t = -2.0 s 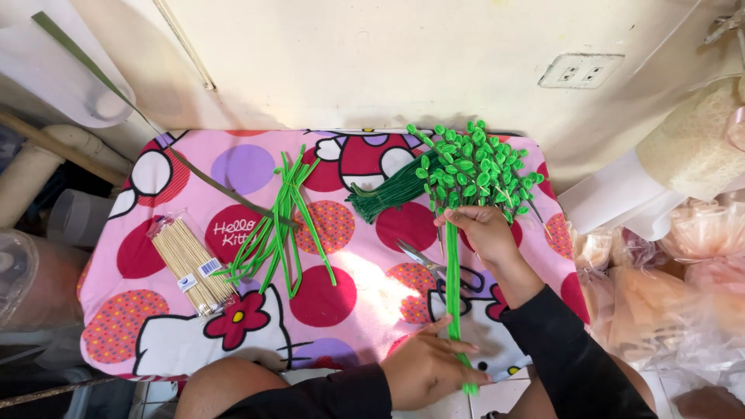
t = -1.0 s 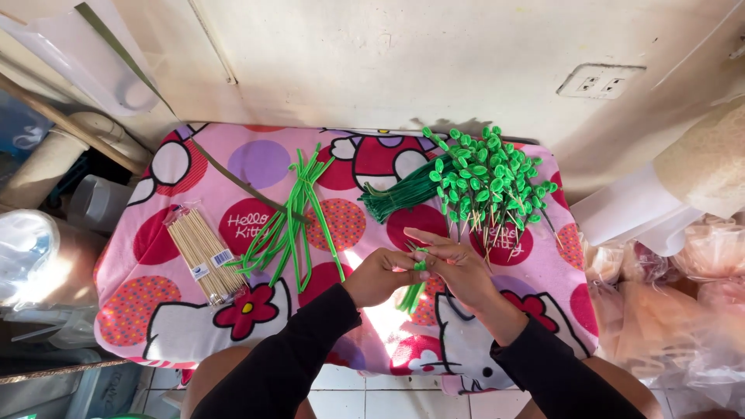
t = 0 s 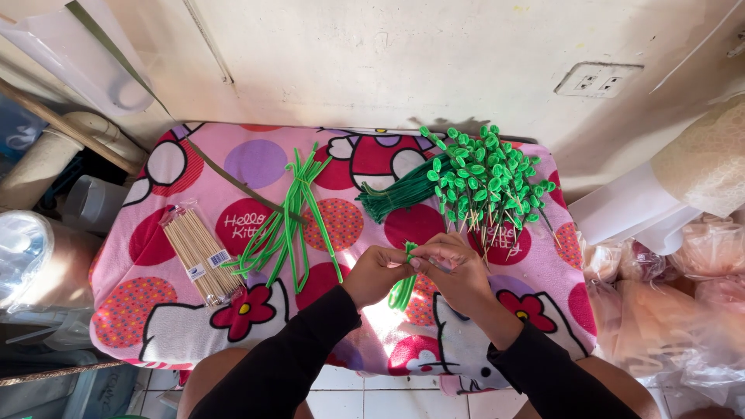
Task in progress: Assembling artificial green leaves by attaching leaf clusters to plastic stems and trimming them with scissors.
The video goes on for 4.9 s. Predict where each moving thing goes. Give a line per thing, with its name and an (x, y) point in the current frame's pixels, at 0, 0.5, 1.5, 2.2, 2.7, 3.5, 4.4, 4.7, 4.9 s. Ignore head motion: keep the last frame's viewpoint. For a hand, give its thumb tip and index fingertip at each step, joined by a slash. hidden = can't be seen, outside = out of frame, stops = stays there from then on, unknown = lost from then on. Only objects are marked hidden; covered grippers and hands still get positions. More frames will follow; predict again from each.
bunch of light green pipe cleaners: (405, 283) (409, 284) (410, 293) (424, 265) (453, 273) (434, 298) (406, 275) (369, 274) (368, 274)
left hand: (425, 268)/(430, 263) (428, 269)/(431, 264) (422, 265)/(426, 265) (437, 281)/(442, 285) (457, 323)/(436, 324) (436, 300)/(456, 306) (416, 282)/(411, 290) (409, 279)/(411, 280) (411, 280)/(411, 279)
right hand: (410, 262)/(412, 253) (412, 259)/(412, 254) (407, 255)/(409, 252) (422, 236)/(432, 228) (458, 225)/(465, 221) (416, 255)/(415, 241) (423, 284)/(417, 271) (418, 280)/(418, 275) (420, 279)/(419, 278)

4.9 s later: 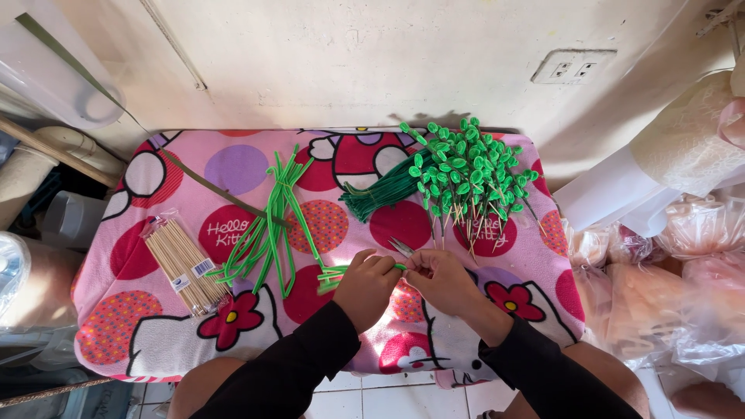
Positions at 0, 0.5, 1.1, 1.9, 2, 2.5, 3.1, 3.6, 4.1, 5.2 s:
bunch of light green pipe cleaners: (353, 275) (381, 273) (402, 277) (385, 324) (387, 325) (387, 327) (395, 318) (383, 272) (347, 248) (393, 258)
dark-handled scissors: (414, 256) (414, 256) (414, 256) (414, 256) (414, 256) (414, 256) (414, 256) (431, 266) (429, 255) (411, 261)
left hand: (396, 278)/(397, 277) (388, 258)/(389, 239) (409, 286)/(405, 283) (419, 289)/(423, 304) (420, 293)/(424, 306) (418, 293)/(421, 311) (420, 288)/(423, 307) (395, 251)/(404, 266) (352, 227)/(363, 243) (398, 264)/(385, 286)
right hand: (405, 277)/(404, 276) (423, 269)/(421, 274) (416, 275)/(415, 280) (410, 271)/(418, 293) (414, 269)/(422, 289) (406, 274)/(422, 296) (411, 265)/(431, 284) (448, 285)/(460, 275) (450, 276)/(448, 267) (459, 285)/(411, 305)

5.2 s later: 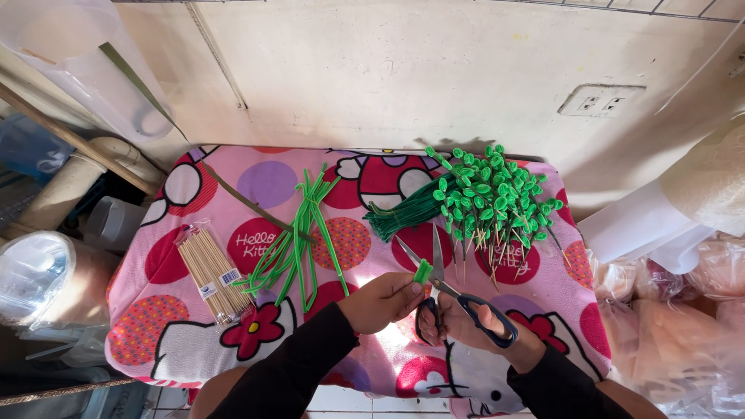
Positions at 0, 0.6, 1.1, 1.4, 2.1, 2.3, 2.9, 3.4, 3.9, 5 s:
bunch of light green pipe cleaners: (417, 278) (428, 277) (423, 266) (422, 266) (411, 286) (410, 287) (401, 288) (415, 275) stops
dark-handled scissors: (438, 283) (435, 292) (436, 281) (435, 288) (458, 279) (446, 280) (434, 269) stops
left hand: (422, 285)/(408, 306) (425, 292)/(436, 305) (418, 284)/(413, 301) (418, 283)/(406, 301) (403, 298)/(399, 295) (402, 302)/(406, 276) (391, 296)/(397, 292) (417, 290)/(419, 284) stops
right hand: (485, 310)/(434, 327) (451, 335)/(431, 338) (470, 324)/(431, 333) (447, 323)/(436, 340) (470, 301)/(485, 303) (458, 304)/(467, 299) (429, 291)/(425, 288) (431, 281)/(422, 277) (436, 278)/(430, 276) (425, 286)/(421, 285)

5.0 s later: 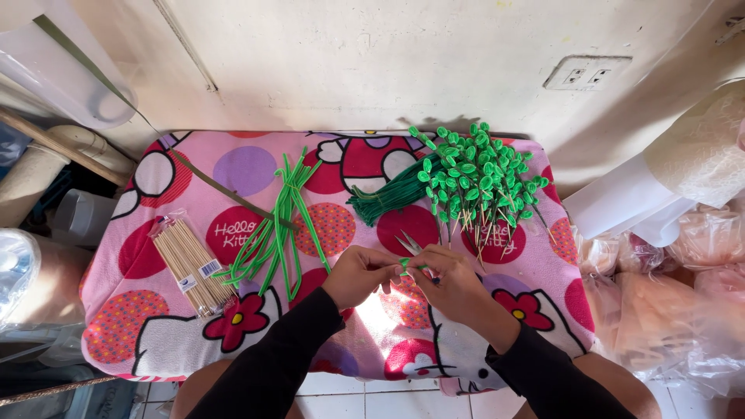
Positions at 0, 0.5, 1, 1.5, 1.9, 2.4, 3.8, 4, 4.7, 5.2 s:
short light green pipe cleaner: (404, 265) (405, 265) (405, 265) (403, 272) (407, 260) (413, 282) (425, 272) (418, 285) (416, 285) (421, 250)
left hand: (401, 271)/(406, 265) (400, 270)/(407, 265) (402, 268)/(405, 260) (397, 277)/(404, 273) (402, 275)/(406, 270) (404, 277)/(410, 271) (409, 289)/(409, 283) (402, 295)/(401, 292) (398, 284)/(400, 284) (415, 263)/(415, 243)
right hand: (410, 270)/(405, 269) (415, 273)/(412, 272) (414, 269)/(411, 267) (409, 270)/(407, 274) (413, 268)/(409, 271) (414, 270)/(417, 291) (419, 282)/(412, 278) (416, 292)/(415, 292) (411, 286)/(406, 285) (421, 252)/(419, 250)

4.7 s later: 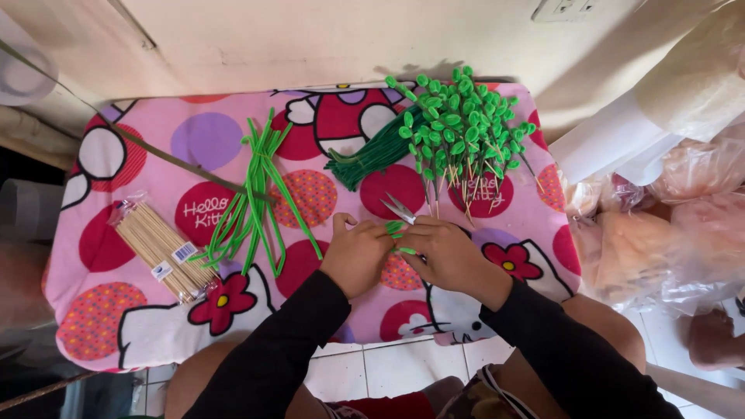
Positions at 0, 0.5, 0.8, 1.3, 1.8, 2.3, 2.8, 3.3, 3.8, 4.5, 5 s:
short light green pipe cleaner: (405, 250) (408, 214) (404, 228) (400, 225) (395, 231) (393, 228) (401, 236) (397, 252) (406, 279) (406, 255) (396, 226)
left hand: (386, 251)/(389, 250) (403, 229)/(401, 208) (410, 237)/(413, 223) (396, 225)/(393, 231) (389, 248)/(388, 247) (393, 237)/(400, 232) (398, 243)/(398, 236) (397, 261)/(401, 255) (406, 290)/(409, 284) (407, 265)/(412, 261) (388, 233)/(388, 239)
right hand: (400, 252)/(395, 251) (408, 216)/(406, 214) (410, 237)/(407, 230) (409, 227)/(403, 226) (402, 244)/(395, 238) (403, 228)/(394, 226) (409, 241)/(407, 230) (404, 246)/(402, 248) (406, 269)/(402, 273) (414, 260)/(412, 255) (404, 236)/(410, 241)

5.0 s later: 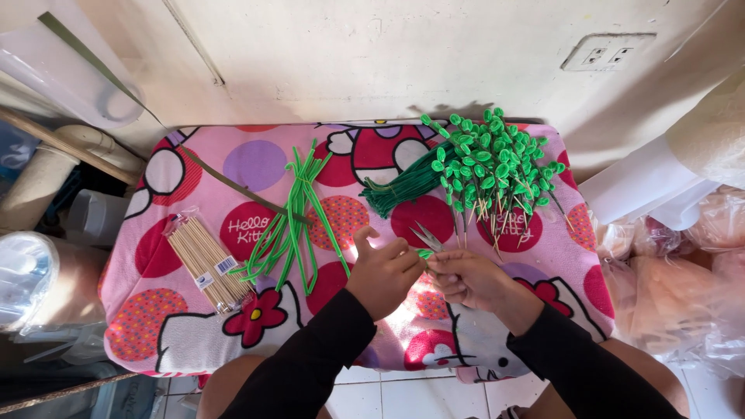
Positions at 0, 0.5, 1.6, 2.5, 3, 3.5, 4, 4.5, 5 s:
short light green pipe cleaner: (425, 255) (422, 267) (428, 275) (422, 278) (442, 239) stops
short light green pipe cleaner: hidden hidden hidden hidden hidden (391, 264) (418, 253) (420, 272) (424, 271)
left hand: (418, 261)/(418, 266) (415, 271)/(417, 266) (422, 281)/(426, 275) (415, 282)/(419, 275) (397, 253)/(404, 247) (390, 268)/(396, 259) (408, 258)/(412, 250) (425, 267)/(428, 260) (421, 265)/(422, 263)
right hand: (433, 265)/(438, 270) (430, 276)/(430, 270) (434, 276)/(432, 272) (432, 278)/(434, 281) (459, 247)/(451, 254) (449, 247)/(443, 238) (437, 252)/(428, 248) (439, 256)/(430, 256) (441, 262)/(433, 259)

